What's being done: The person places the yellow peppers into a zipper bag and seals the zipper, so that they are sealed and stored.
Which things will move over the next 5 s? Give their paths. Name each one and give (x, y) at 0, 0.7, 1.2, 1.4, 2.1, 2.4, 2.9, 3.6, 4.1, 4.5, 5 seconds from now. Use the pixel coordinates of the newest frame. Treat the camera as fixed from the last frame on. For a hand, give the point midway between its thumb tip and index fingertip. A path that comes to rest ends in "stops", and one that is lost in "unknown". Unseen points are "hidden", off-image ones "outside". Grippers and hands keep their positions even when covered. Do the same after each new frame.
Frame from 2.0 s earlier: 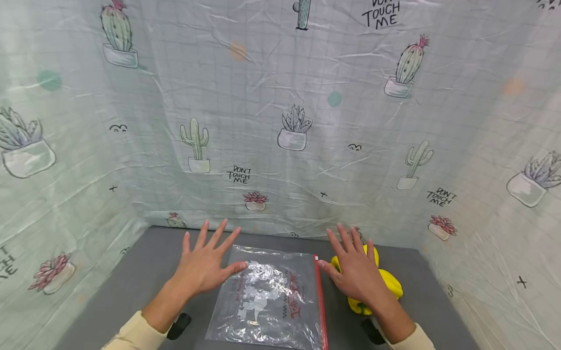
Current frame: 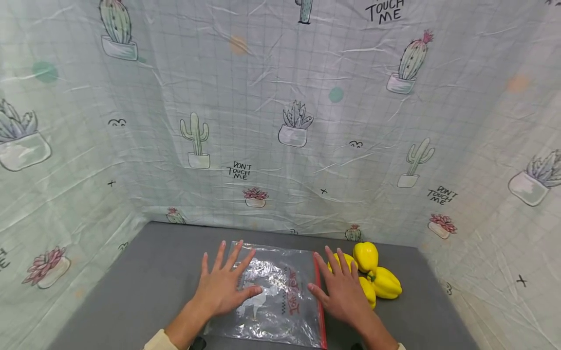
right hand: (311, 271) (306, 282) (302, 287) (303, 288) (306, 291) (308, 291) (316, 287) (311, 299) stops

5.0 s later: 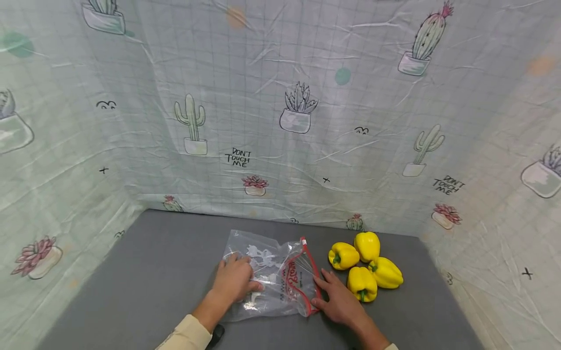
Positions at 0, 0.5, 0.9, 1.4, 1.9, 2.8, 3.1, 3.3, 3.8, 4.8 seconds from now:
left hand: (255, 288) (267, 281) (276, 275) (289, 273) (285, 271) (289, 273) stops

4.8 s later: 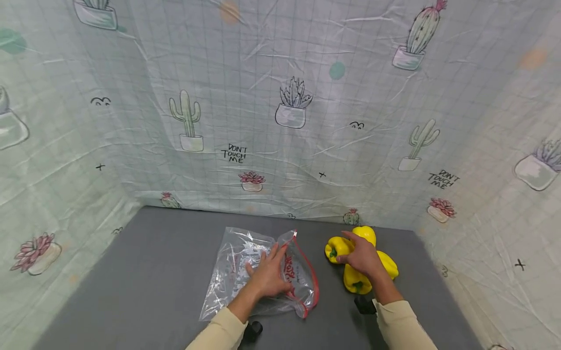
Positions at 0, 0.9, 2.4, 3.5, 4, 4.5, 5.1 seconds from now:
yellow bell pepper: (339, 250) (338, 249) (336, 245) (331, 244) (329, 245) (326, 248) (322, 249)
right hand: (339, 246) (336, 250) (335, 244) (329, 243) (327, 245) (324, 247) (319, 248)

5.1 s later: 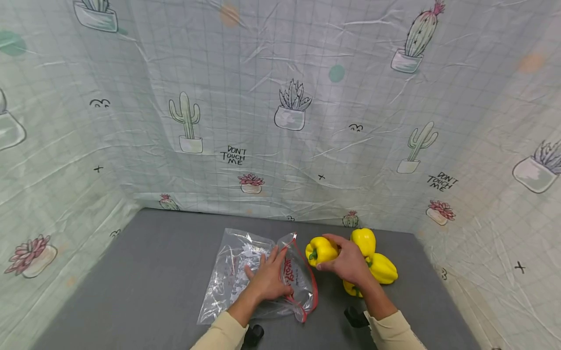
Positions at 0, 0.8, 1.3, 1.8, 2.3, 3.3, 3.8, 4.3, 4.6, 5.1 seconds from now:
yellow bell pepper: (322, 252) (313, 256) (307, 259) (302, 260) (300, 261) (295, 264) (293, 262) (288, 261) (287, 261) (283, 259)
right hand: (318, 251) (309, 256) (304, 258) (298, 261) (295, 262) (297, 263) (293, 263) stops

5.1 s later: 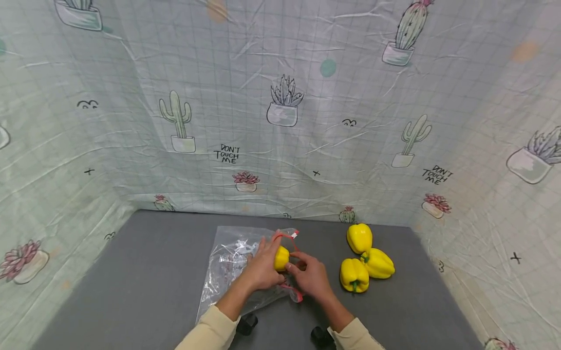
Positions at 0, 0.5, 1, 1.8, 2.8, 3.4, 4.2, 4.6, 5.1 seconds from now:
yellow bell pepper: (279, 258) (275, 254) (266, 252) stops
yellow bell pepper: (354, 275) (354, 275) (354, 275) (354, 275) (354, 275) (354, 273) (350, 272) (343, 270) (334, 266)
right hand: (287, 261) (285, 261) (280, 262) (306, 249) (348, 253) (359, 267) (350, 269) (343, 267) (335, 264)

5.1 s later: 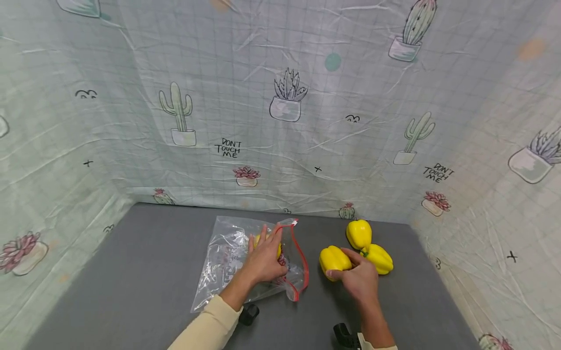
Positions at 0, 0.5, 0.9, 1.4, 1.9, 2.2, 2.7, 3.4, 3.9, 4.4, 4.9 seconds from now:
yellow bell pepper: (266, 247) (266, 247) (266, 247) (266, 247) (266, 247) (266, 247) (266, 247) (266, 247) (262, 240) (257, 242) (253, 239)
yellow bell pepper: (335, 262) (328, 259) (322, 258) (308, 258) (299, 258) (296, 256) (295, 255) (292, 252) (289, 251) (283, 245) (280, 245)
right hand: (335, 261) (327, 257) (320, 256) (306, 257) (296, 258) (292, 257) (295, 256) (295, 255) (292, 253) (286, 253) (283, 252)

